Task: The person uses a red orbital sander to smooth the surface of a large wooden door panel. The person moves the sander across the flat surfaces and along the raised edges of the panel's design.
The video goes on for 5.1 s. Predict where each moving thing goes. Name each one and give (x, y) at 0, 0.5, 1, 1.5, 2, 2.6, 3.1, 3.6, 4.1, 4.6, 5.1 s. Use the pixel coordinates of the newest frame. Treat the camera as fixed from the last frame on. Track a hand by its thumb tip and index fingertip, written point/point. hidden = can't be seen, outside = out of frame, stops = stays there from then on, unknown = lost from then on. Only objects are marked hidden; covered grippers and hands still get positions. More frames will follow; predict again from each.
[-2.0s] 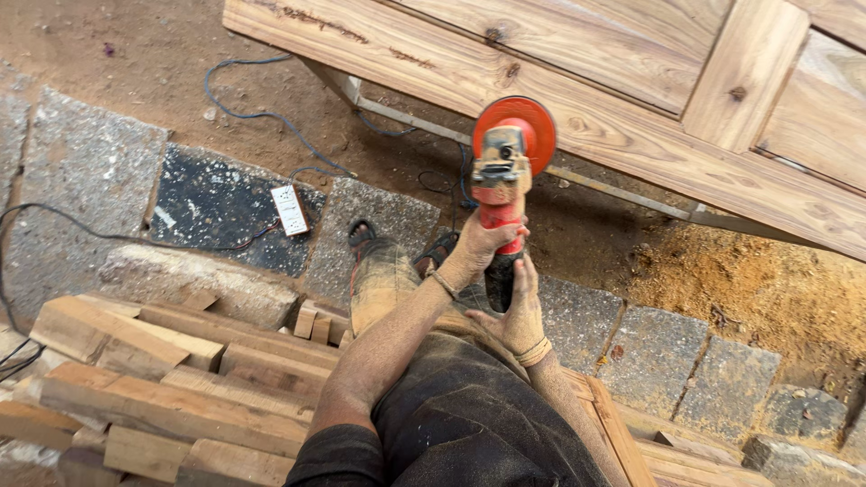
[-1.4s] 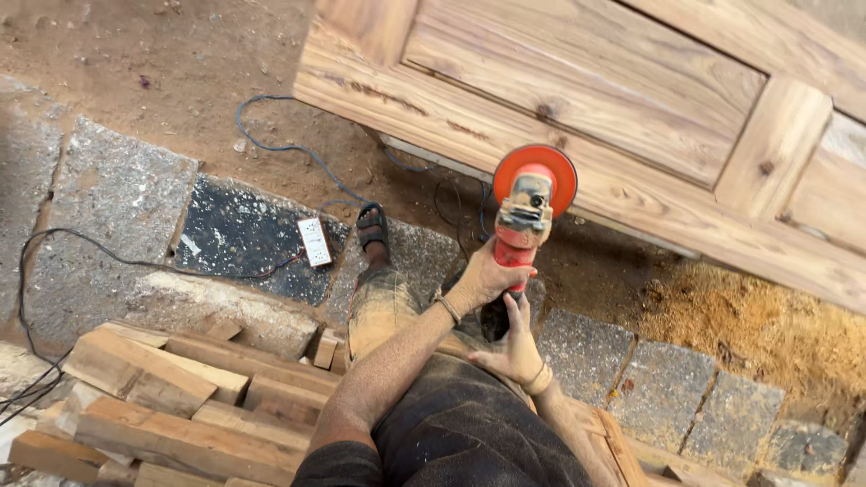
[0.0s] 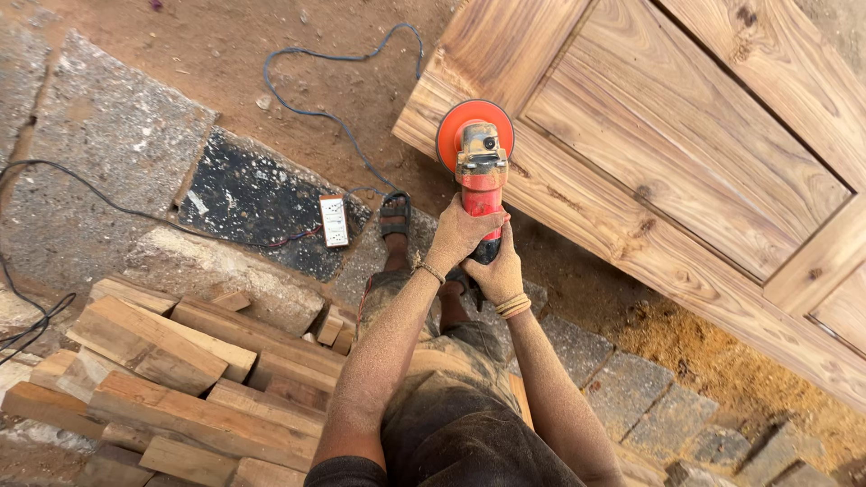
red power sander with orange disc: (482, 172) (480, 139) (474, 143) (467, 152) (558, 188) (686, 279) (685, 280) (500, 161) (565, 195) (541, 177) (595, 209)
left hand: (508, 219)/(475, 200) (507, 186)/(478, 169) (500, 189)/(468, 175) (497, 194)/(470, 183) (583, 237)/(546, 218) (688, 325)/(647, 292) (681, 324)/(642, 289) (529, 208)/(495, 191) (583, 246)/(543, 223) (563, 228)/(534, 210) (619, 254)/(578, 226)
right hand: (462, 257)/(506, 214) (466, 233)/(507, 188) (456, 236)/(499, 191) (455, 242)/(499, 194) (531, 272)/(574, 233) (640, 338)/(665, 316) (633, 330)/(658, 312) (484, 246)/(521, 202) (531, 276)/(570, 243) (525, 267)/(563, 223) (567, 280)/(607, 244)

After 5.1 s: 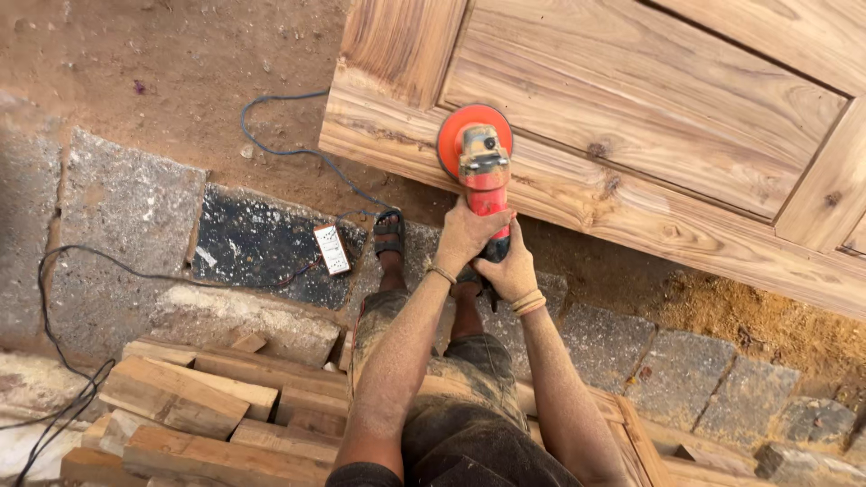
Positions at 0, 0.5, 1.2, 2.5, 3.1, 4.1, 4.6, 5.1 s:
red power sander with orange disc: (484, 172) (467, 167) (397, 160) (635, 221) (744, 267) (491, 167) (532, 217) (748, 296)
left hand: (514, 212)/(480, 193) (494, 207)/(466, 191) (435, 196)/(414, 190) (667, 268)/(622, 245) (754, 313)/(704, 286) (522, 209)/(486, 195) (564, 255)/(535, 243) (754, 343)/(702, 308)
right hand: (474, 252)/(514, 204) (462, 251)/(496, 202) (416, 248)/(441, 196) (611, 300)/(651, 260) (703, 330)/(728, 304) (483, 258)/(517, 212) (543, 302)/(565, 249) (694, 354)/(727, 333)

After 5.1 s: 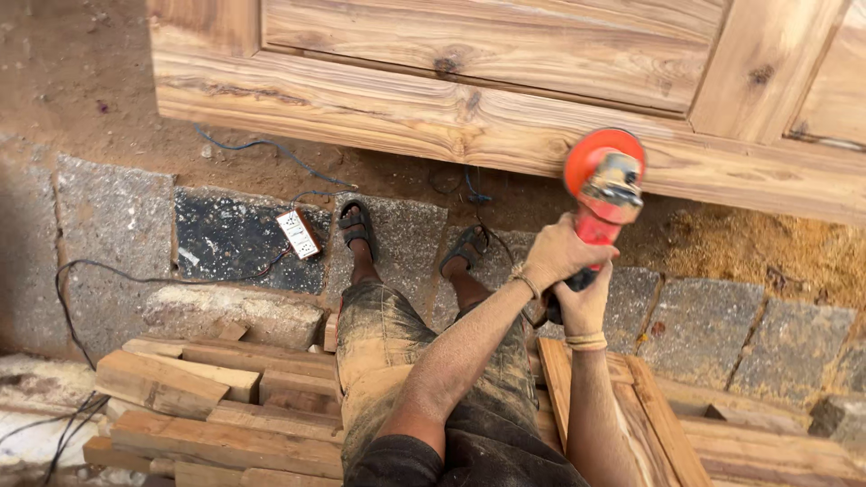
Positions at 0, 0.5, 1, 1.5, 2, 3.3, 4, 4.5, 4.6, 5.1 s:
red power sander with orange disc: (608, 202) (366, 136) (159, 112) (241, 124) (321, 128) (635, 201) (195, 127) (279, 122) (261, 126) (224, 116)
left hand: (614, 252)/(574, 226) (396, 187)/(373, 175) (197, 143)/(203, 142) (278, 159)/(278, 157) (356, 174)/(348, 164) (638, 254)/(597, 226) (237, 156)/(225, 153) (300, 162)/(289, 155) (289, 159)/(276, 154) (265, 145)/(252, 135)
right hand: (551, 274)/(594, 248) (359, 229)/(390, 174) (181, 194)/(196, 131) (246, 214)/(269, 144) (320, 222)/(350, 156) (579, 269)/(612, 241) (219, 206)/(235, 142) (273, 207)/(303, 151) (260, 203)/(283, 143) (238, 197)/(252, 131)

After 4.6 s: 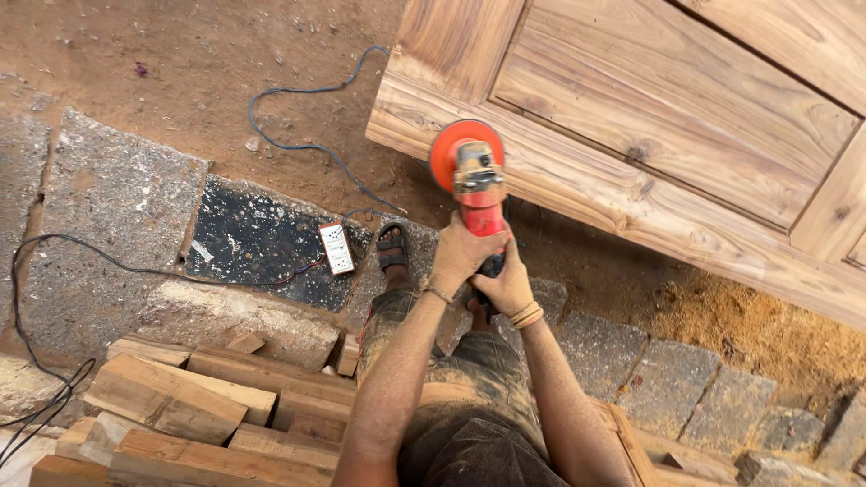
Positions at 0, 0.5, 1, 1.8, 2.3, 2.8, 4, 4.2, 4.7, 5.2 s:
red power sander with orange disc: (479, 189) (455, 176) (600, 222) (754, 275) (828, 316) (810, 301) (687, 253) (743, 267) (834, 296) outside
left hand: (509, 231)/(467, 212) (492, 213)/(457, 192) (626, 268)/(581, 241) (765, 322)/(720, 293) (832, 364)/(777, 330) (810, 348)/(757, 312) (715, 295)/(678, 270) (769, 311)/(723, 284) (854, 344)/(799, 311) outside/(836, 337)
right hand: (469, 267)/(504, 213) (461, 262)/(490, 200) (588, 301)/(625, 251) (730, 346)/(765, 311) (784, 370)/(801, 352) (771, 357)/(787, 336) (687, 332)/(707, 277) (738, 344)/(764, 294) (817, 367)/(844, 327) (849, 387)/(865, 362)

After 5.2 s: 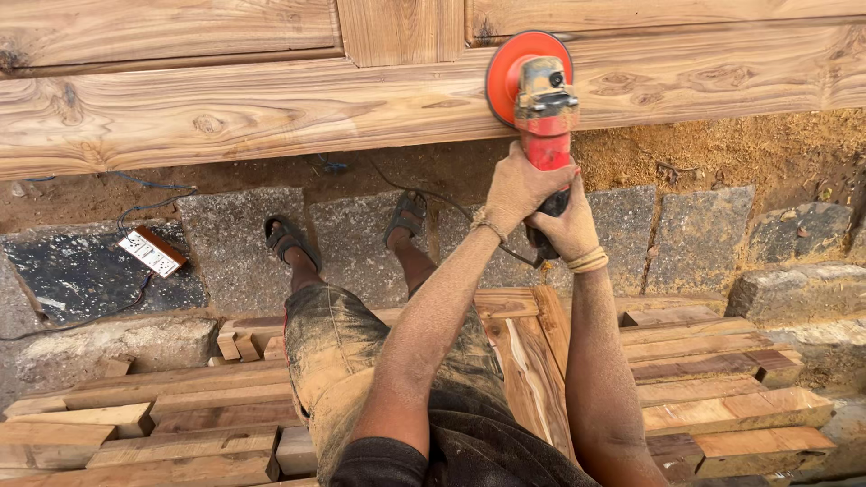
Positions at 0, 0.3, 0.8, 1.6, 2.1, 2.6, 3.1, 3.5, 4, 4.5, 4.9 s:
red power sander with orange disc: (545, 114) (621, 135) (528, 144) (34, 166) outside outside outside (33, 165) (160, 144) (341, 135) (543, 149)
left hand: (577, 170)/(529, 152) (633, 196)/(588, 170) (550, 201)/(504, 179) (77, 204)/(89, 191) (14, 195)/(29, 194) outside (6, 207)/(36, 201) (80, 199)/(97, 192) (206, 186)/(203, 176) (387, 187)/(359, 173) (568, 212)/(522, 187)
right hand: (526, 212)/(557, 170) (578, 222)/(604, 190) (502, 236)/(527, 199) (89, 254)/(92, 191) outside outside (22, 262)/(28, 198) (80, 256)/(88, 192) (197, 242)/(213, 178) (357, 242)/(387, 175) (512, 248)/(536, 211)

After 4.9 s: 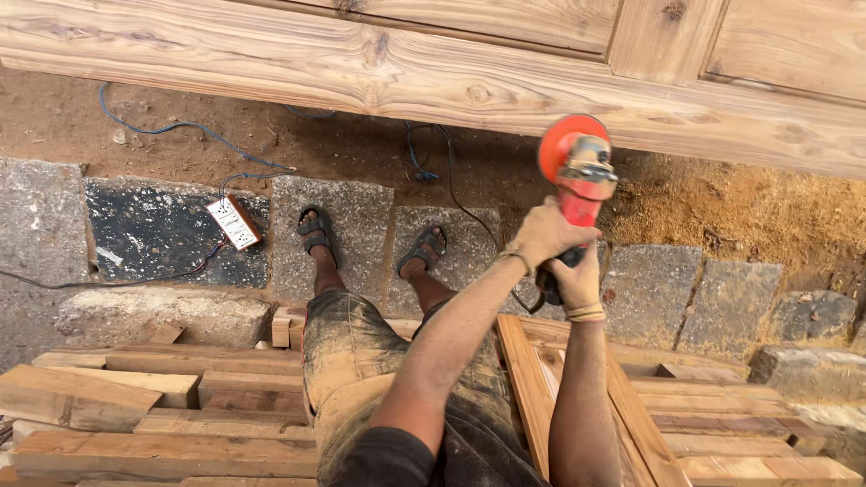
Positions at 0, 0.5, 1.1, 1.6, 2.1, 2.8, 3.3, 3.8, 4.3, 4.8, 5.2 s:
red power sander with orange disc: (585, 181) (493, 154) (175, 111) (66, 101) (29, 98) (109, 98) (214, 107) (347, 125) (497, 161) (599, 186) (502, 156)
left hand: (597, 235)/(555, 211) (506, 208)/(471, 188) (206, 159)/(187, 151) (97, 138)/(110, 140) (72, 134)/(85, 140) (147, 138)/(151, 141) (244, 154)/(239, 146) (380, 176)/(358, 162) (523, 213)/(485, 192) (609, 232)/(570, 207) (511, 211)/(475, 180)
right hand: (546, 258)/(570, 230) (458, 231)/(478, 206) (174, 207)/(200, 167) (91, 193)/(118, 149) (60, 192)/(85, 144) (127, 193)/(158, 146) (226, 204)/(260, 159) (341, 219)/(377, 180) (477, 247)/(512, 212) (564, 249)/(582, 226) (460, 227)/(481, 201)

